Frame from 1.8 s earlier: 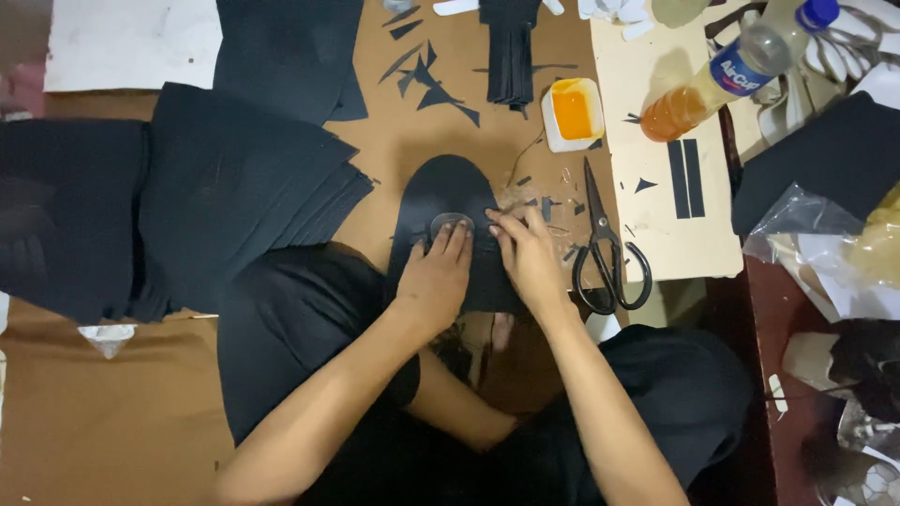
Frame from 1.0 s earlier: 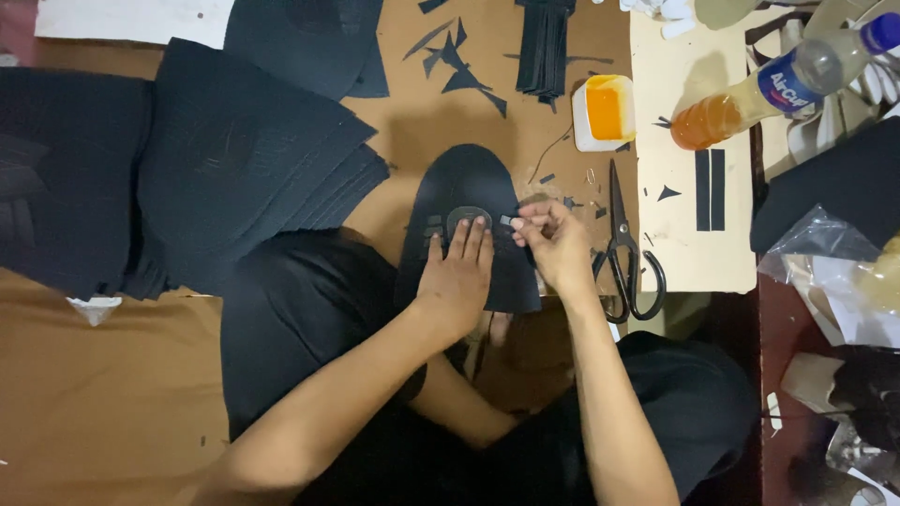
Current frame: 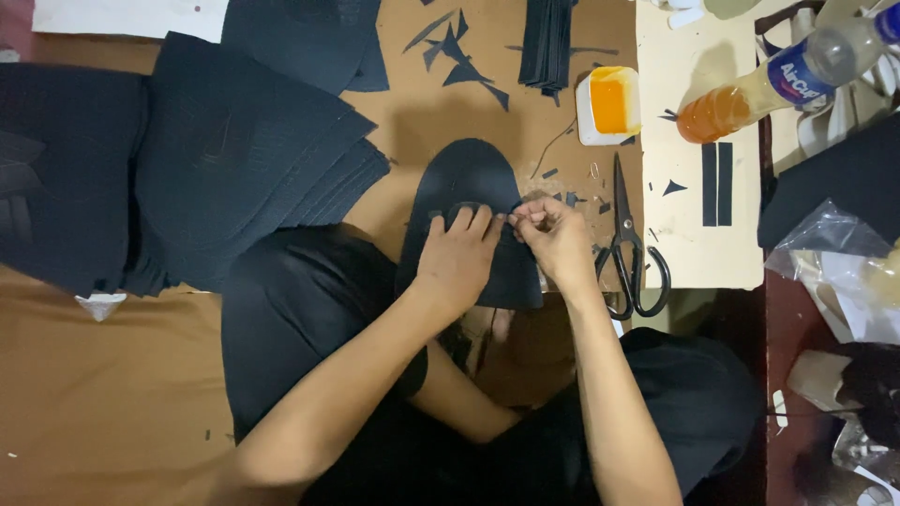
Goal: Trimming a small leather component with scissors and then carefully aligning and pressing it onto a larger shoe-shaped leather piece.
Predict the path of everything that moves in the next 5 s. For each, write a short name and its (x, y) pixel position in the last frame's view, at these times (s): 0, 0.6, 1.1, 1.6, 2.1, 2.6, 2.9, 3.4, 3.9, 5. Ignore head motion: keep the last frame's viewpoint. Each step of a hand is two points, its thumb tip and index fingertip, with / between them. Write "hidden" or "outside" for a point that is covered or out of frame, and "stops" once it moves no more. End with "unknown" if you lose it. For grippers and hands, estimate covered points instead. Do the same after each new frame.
small black leather strip: (555, 200) (555, 200) (555, 200) (555, 200) (555, 200) (555, 200) (555, 200) (554, 199) (564, 196) (506, 230)
left hand: (480, 252)/(497, 221) (483, 244)/(497, 224) (477, 268)/(495, 234) (487, 256)/(503, 220) (488, 256)/(502, 222) (491, 254)/(502, 222) (494, 254)/(511, 221) (484, 268)/(496, 223) (492, 219)/(493, 219) (472, 234)/(477, 234)
right hand: (517, 221)/(514, 213) (523, 224)/(522, 211) (519, 219)/(524, 213) (522, 221)/(523, 212) (524, 220)/(529, 215) (522, 219)/(533, 221) (609, 212)/(607, 205) (557, 205)/(546, 194) (570, 200)/(575, 193) (514, 234)/(516, 224)

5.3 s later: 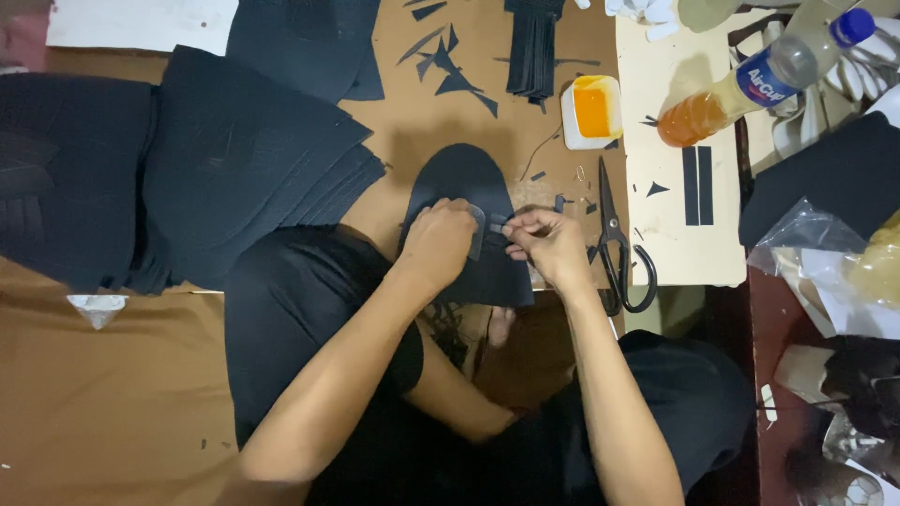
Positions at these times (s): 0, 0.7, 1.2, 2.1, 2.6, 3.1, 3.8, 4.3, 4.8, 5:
small black leather strip: (558, 204) (558, 204) (558, 204) (558, 204) (558, 204) (558, 204) (564, 208) (524, 219) (516, 221) (512, 230)
left hand: (463, 236)/(465, 240) (462, 244)/(472, 240) (473, 250)/(490, 234) (476, 253)/(491, 235) (456, 249)/(480, 233) (458, 260)/(466, 245) (470, 221)/(477, 217) (529, 224)/(520, 219) (510, 217)/(508, 214) (507, 230)/(504, 222)
right hand: (506, 231)/(508, 225) (506, 232)/(505, 226) (509, 233)/(506, 226) (513, 237)/(518, 232) (563, 217)/(556, 208) (572, 204)/(566, 188) (570, 215)/(574, 205) (532, 227)/(534, 219) (559, 207)/(565, 219) (521, 232)/(523, 224)

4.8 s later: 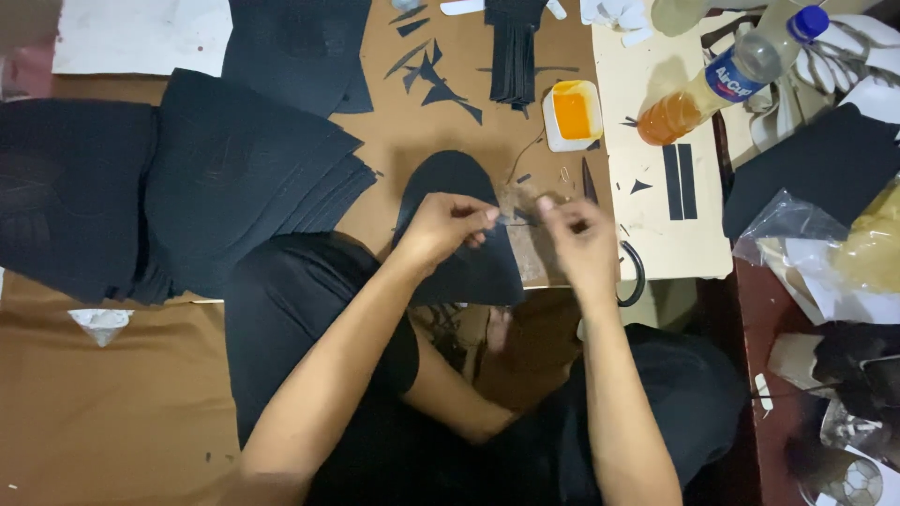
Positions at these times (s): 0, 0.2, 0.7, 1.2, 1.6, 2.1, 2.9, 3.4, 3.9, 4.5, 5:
small black leather strip: (501, 219) (498, 227) (486, 243) stops
small black leather strip: (526, 216) (526, 216) (526, 216) (526, 216) (526, 216) (526, 216) (526, 216) (526, 216) (539, 209) (487, 258) (484, 252)
left hand: (494, 215)/(494, 213) (492, 228)/(490, 221) (445, 242)/(452, 247) (451, 250)/(455, 253) (449, 271)/(465, 258) (454, 280)/(478, 245) (458, 276)/(476, 243) (477, 278)/(480, 252) (444, 282)/(455, 257) (448, 299)/(468, 263) (442, 295)/(468, 265)
right hand: (540, 204)/(548, 215) (506, 230)/(508, 222) (497, 248)/(499, 242) (499, 245)/(501, 241) (499, 245)/(500, 242) (502, 246)/(500, 240) (500, 234)/(521, 243) (527, 224)/(545, 221) (542, 213)/(549, 208) (496, 257)/(499, 250) (496, 258)/(500, 257)

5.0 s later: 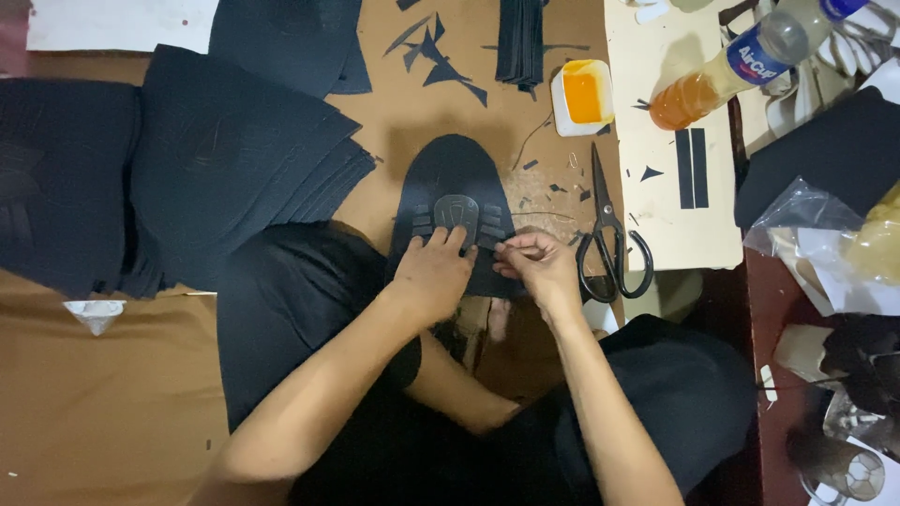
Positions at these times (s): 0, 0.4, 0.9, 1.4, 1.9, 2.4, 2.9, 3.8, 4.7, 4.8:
black scissors: (607, 221) (607, 221) (607, 221) (607, 221) (607, 221) (607, 221) (605, 223) (527, 337) (522, 335) (521, 333)
left hand: (445, 287)/(471, 255) (447, 292)/(472, 254) (450, 296)/(480, 245) (460, 294)/(480, 245) (460, 292)/(479, 245) (462, 283)/(478, 243) (502, 284)/(485, 223) (488, 298)/(486, 240) (477, 306)/(488, 239) (470, 301)/(488, 239)
right hand: (501, 248)/(504, 246) (498, 245)/(506, 244) (501, 243)/(506, 241) (507, 243)/(515, 248) (503, 238)/(514, 252) (501, 243)/(524, 257) (594, 265)/(622, 250) (513, 363)/(519, 368) (509, 351)/(511, 377) (503, 347)/(508, 373)

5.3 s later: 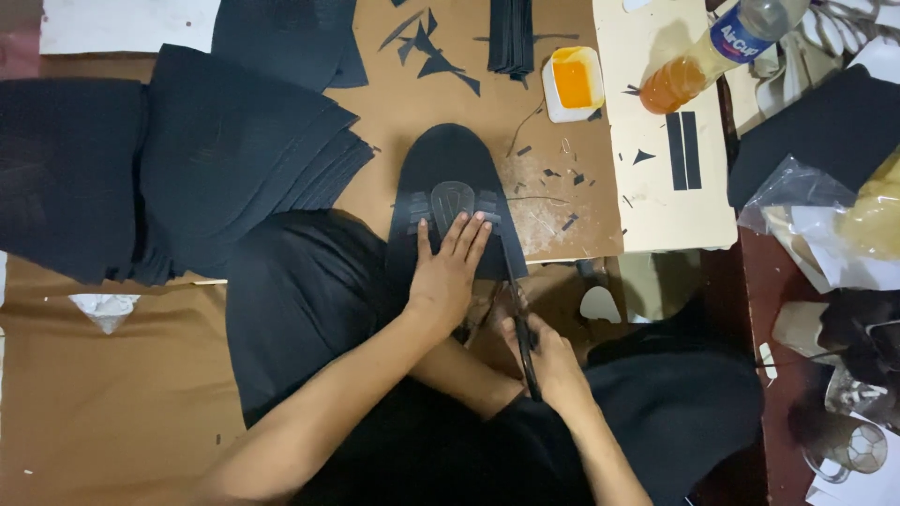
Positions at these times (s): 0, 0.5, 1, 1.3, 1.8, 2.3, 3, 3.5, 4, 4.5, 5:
black scissors: (517, 309) (519, 309) (522, 309) (547, 319) (524, 296) (519, 290) (515, 292) (562, 282) (533, 279) (521, 267) (517, 262)
left hand: (473, 291)/(486, 226) (469, 283)/(487, 226) (469, 275)/(487, 224) (502, 294)/(493, 219) (491, 279)/(490, 223) (493, 277)/(489, 223) (490, 273)/(489, 224) (517, 270)/(512, 222) (501, 247)/(499, 243) (487, 230)/(486, 191) (486, 230)/(486, 190)
right hand: (499, 316)/(511, 342) (499, 325)/(519, 323) (507, 331)/(507, 338) (529, 340)/(531, 351) (515, 309)/(514, 340) (502, 295)/(512, 343) (497, 305)/(505, 339) (540, 303)/(549, 324) (519, 288)/(520, 323) (514, 286)/(514, 326) (496, 274)/(509, 319)

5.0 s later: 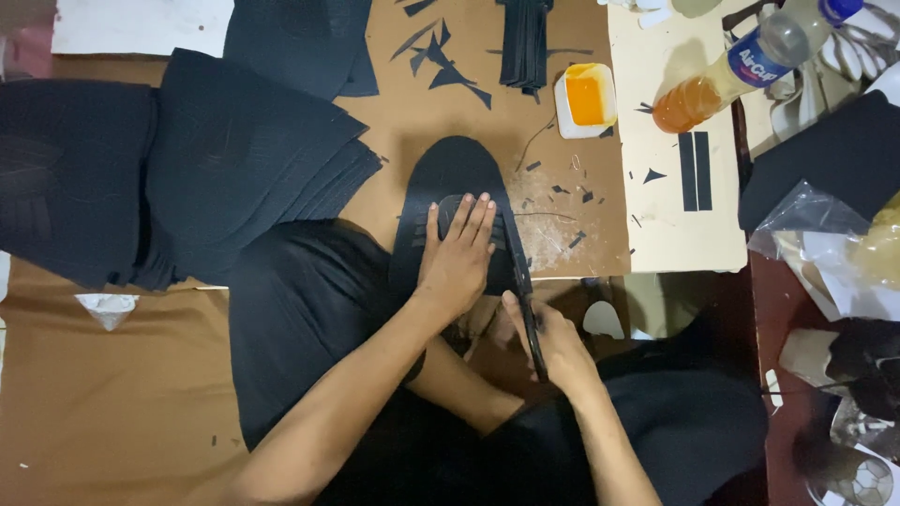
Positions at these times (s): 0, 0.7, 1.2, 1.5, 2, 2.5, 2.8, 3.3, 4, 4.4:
black scissors: (522, 281) (519, 282) (519, 281) (518, 282) (592, 237) (589, 220) stops
left hand: (491, 245)/(493, 205) (492, 246)/(493, 206) (492, 246)/(493, 205) (492, 247)/(492, 205) (495, 245)/(503, 201) (518, 271)/(524, 246) (495, 277)/(486, 271) (487, 281)/(483, 235) (471, 285)/(457, 229) (462, 254)/(458, 220)
right hand: (500, 294)/(512, 339) (500, 299)/(513, 339) (500, 305)/(515, 346) (500, 313)/(507, 341) (578, 266)/(615, 254) (524, 212)/(529, 203) (561, 200)/(571, 176) (494, 213)/(524, 212) (492, 236)/(480, 210) (500, 338)/(498, 327)

